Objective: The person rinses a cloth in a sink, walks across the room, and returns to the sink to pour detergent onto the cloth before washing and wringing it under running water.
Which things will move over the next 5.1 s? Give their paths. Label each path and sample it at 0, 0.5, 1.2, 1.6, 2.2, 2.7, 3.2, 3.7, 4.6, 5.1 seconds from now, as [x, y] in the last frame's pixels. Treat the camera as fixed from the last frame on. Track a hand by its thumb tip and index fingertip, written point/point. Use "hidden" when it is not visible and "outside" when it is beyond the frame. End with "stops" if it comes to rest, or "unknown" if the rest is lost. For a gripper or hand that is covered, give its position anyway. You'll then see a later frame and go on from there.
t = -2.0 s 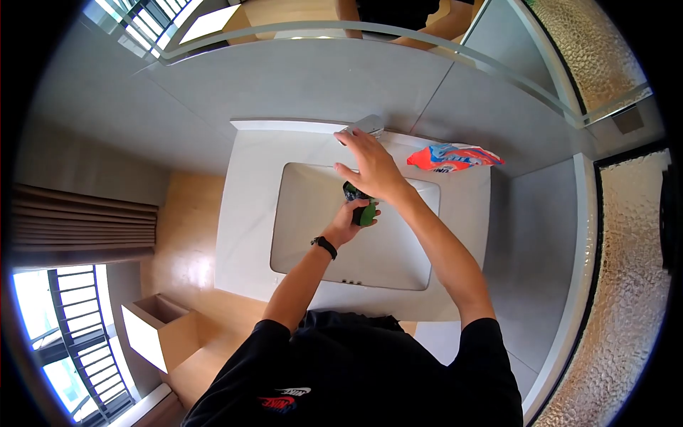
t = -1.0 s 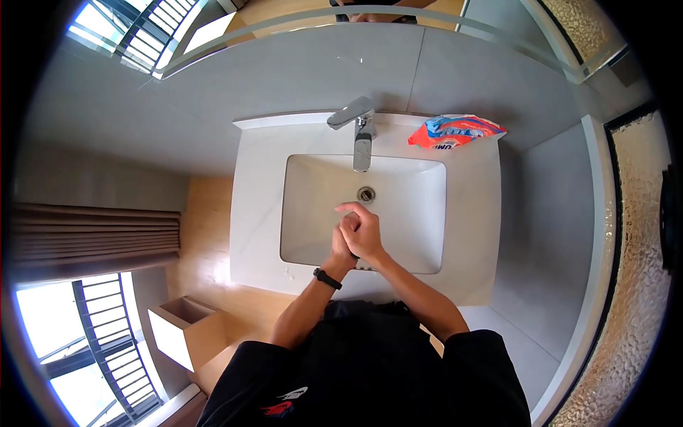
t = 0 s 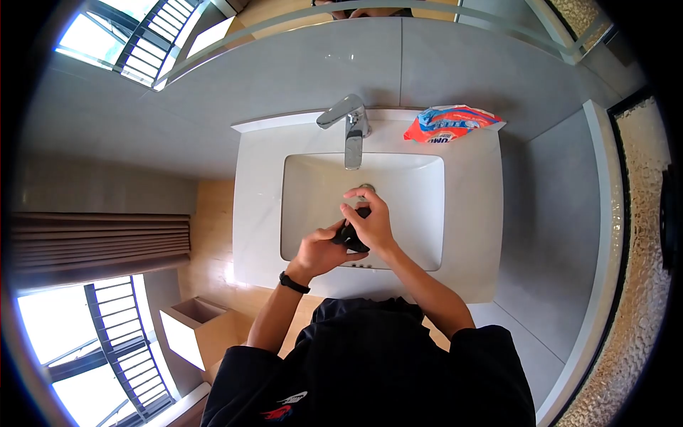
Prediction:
green cloth with black trim: [353, 233] [346, 222] [343, 204] [351, 222] [349, 230] [284, 235] [266, 237] [273, 239] [345, 229] [344, 216]
red and blue OMO detergent bag: [451, 124] [451, 124] [451, 124] [451, 124] [451, 124] [451, 124] [451, 124] [447, 128] [454, 179] [445, 204]
left hand: [337, 234]/[359, 217] [369, 253]/[363, 244] [363, 219]/[358, 209] [369, 249]/[369, 235] [362, 250]/[354, 242] [304, 243]/[300, 238] [277, 244]/[262, 236] [284, 246]/[271, 238] [336, 225]/[335, 221] [318, 204]/[336, 201]
right hand: [344, 206]/[349, 198] [332, 225]/[330, 220] [321, 210]/[335, 164] [333, 219]/[321, 210] [336, 224]/[326, 215] [355, 214]/[361, 206] [399, 179]/[401, 170] [457, 137]/[469, 123] [473, 187]/[477, 180] [468, 209]/[473, 204]

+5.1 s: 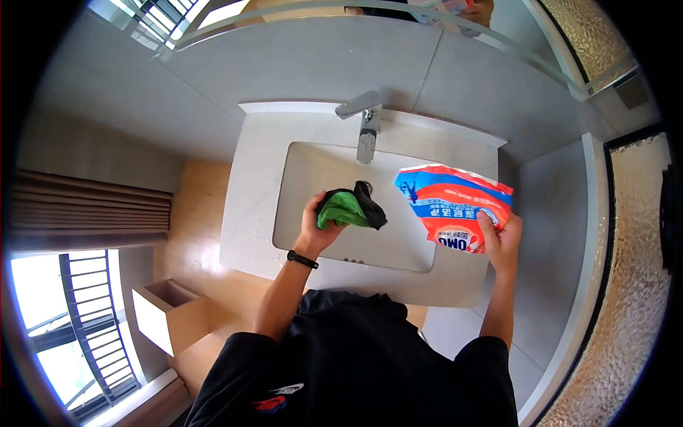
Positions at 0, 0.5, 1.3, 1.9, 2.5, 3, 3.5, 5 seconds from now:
green cloth with black trim: [350, 208] [358, 215] [360, 209] [361, 207] [362, 208] [362, 208] [367, 208] [357, 202]
red and blue OMO detergent bag: [455, 206] [414, 213] [413, 221] [406, 237] [404, 232] stops
left hand: [325, 193]/[344, 192] [334, 198]/[357, 192] [335, 194]/[356, 189] [339, 191]/[362, 185] [340, 191]/[362, 186] [341, 193]/[362, 188] [345, 193]/[365, 189] [334, 188]/[351, 183]
right hand: [478, 212]/[481, 209] [444, 215]/[458, 216] [449, 219]/[449, 209] [446, 241]/[445, 228] [441, 232]/[439, 221] [435, 236]/[436, 224] [438, 235]/[439, 225] [436, 230]/[439, 224]

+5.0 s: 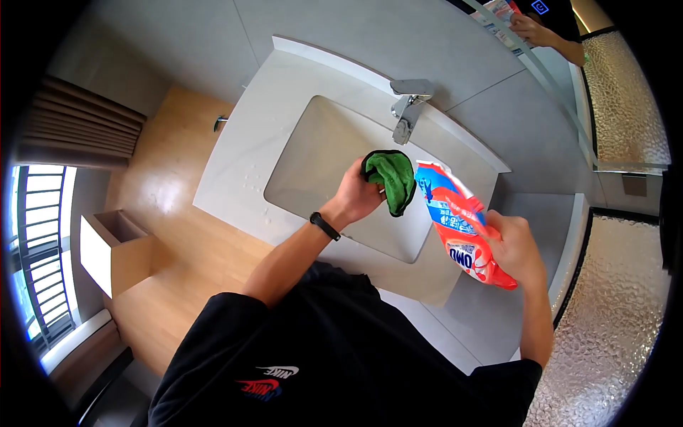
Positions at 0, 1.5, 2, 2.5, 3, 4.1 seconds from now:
red and blue OMO detergent bag: [460, 224] [451, 226] [453, 223] [445, 230] [452, 232] [470, 218]
right hand: [482, 230]/[483, 225] [476, 235]/[477, 225] [474, 236]/[473, 228] [472, 240]/[471, 230] [470, 247]/[469, 237] [487, 232]/[492, 230]

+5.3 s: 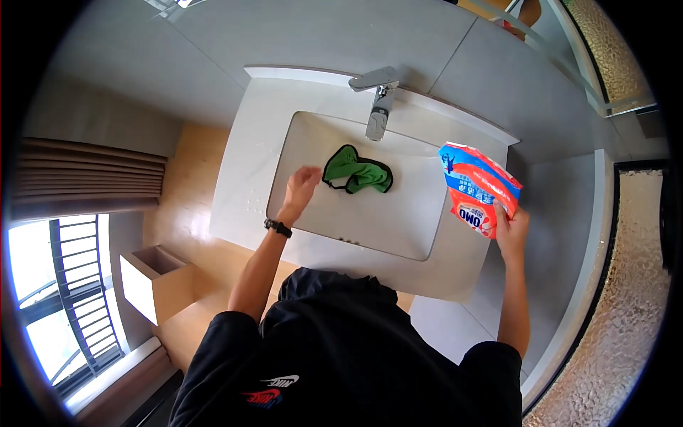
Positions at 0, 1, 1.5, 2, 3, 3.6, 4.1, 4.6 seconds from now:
green cloth with black trim: [356, 173] [356, 173] [355, 166] [368, 188] stops
left hand: [317, 172]/[318, 168] [345, 161]/[348, 154] [378, 205]/[378, 187] [382, 235]/[383, 221] [340, 212]/[338, 204] [353, 208]/[355, 194] [353, 212]/[353, 197] [367, 208]/[368, 192]

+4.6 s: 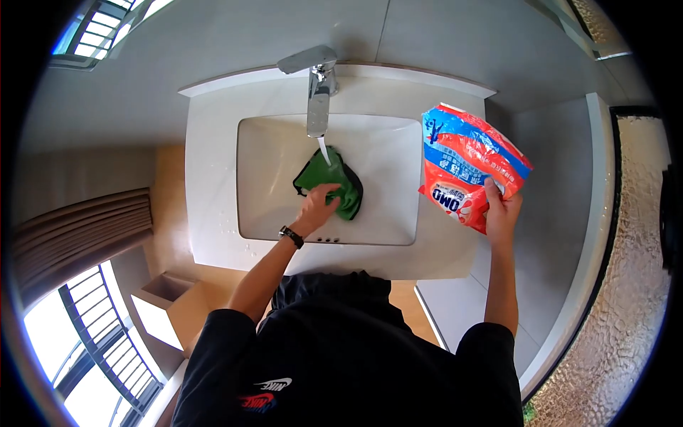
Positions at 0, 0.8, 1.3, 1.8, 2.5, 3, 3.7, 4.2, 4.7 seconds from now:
red and blue OMO detergent bag: [468, 167] [442, 185] [428, 199] [404, 210] [380, 212] [375, 211] stops
left hand: [338, 203]/[337, 184] [378, 201]/[393, 198] [368, 198]/[377, 198] [351, 196]/[354, 200] [336, 188]/[359, 188] [336, 182]/[356, 187] [332, 173]/[354, 177] stops
right hand: [489, 179]/[489, 175] [477, 205]/[478, 176] [459, 211]/[461, 186] [424, 212]/[423, 206] [385, 212]/[389, 207] [378, 210]/[382, 203] stops

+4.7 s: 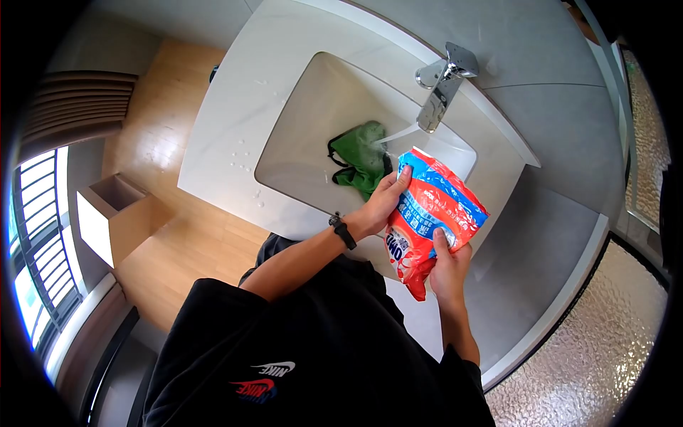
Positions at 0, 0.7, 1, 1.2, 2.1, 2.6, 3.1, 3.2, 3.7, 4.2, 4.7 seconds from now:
red and blue OMO detergent bag: [433, 219] [451, 217] [513, 203] [530, 165] [521, 134] stops
left hand: [408, 168]/[423, 182] [418, 191]/[424, 185] [375, 184]/[378, 182] [345, 177]/[347, 178] [389, 150]/[386, 142] [413, 129]/[402, 130] [412, 127]/[405, 124] [414, 129]/[406, 125] [411, 129]/[406, 126] [352, 139]/[352, 132] [359, 150]/[351, 136]
right hand: [441, 228]/[438, 223] [463, 237]/[466, 230] [522, 225]/[528, 217] [543, 186]/[547, 178] [513, 176]/[523, 176] [477, 207]/[482, 203] [464, 205]/[469, 202] [462, 204]/[466, 201] [459, 204]/[461, 202] [441, 207]/[442, 205] [434, 205]/[434, 203]

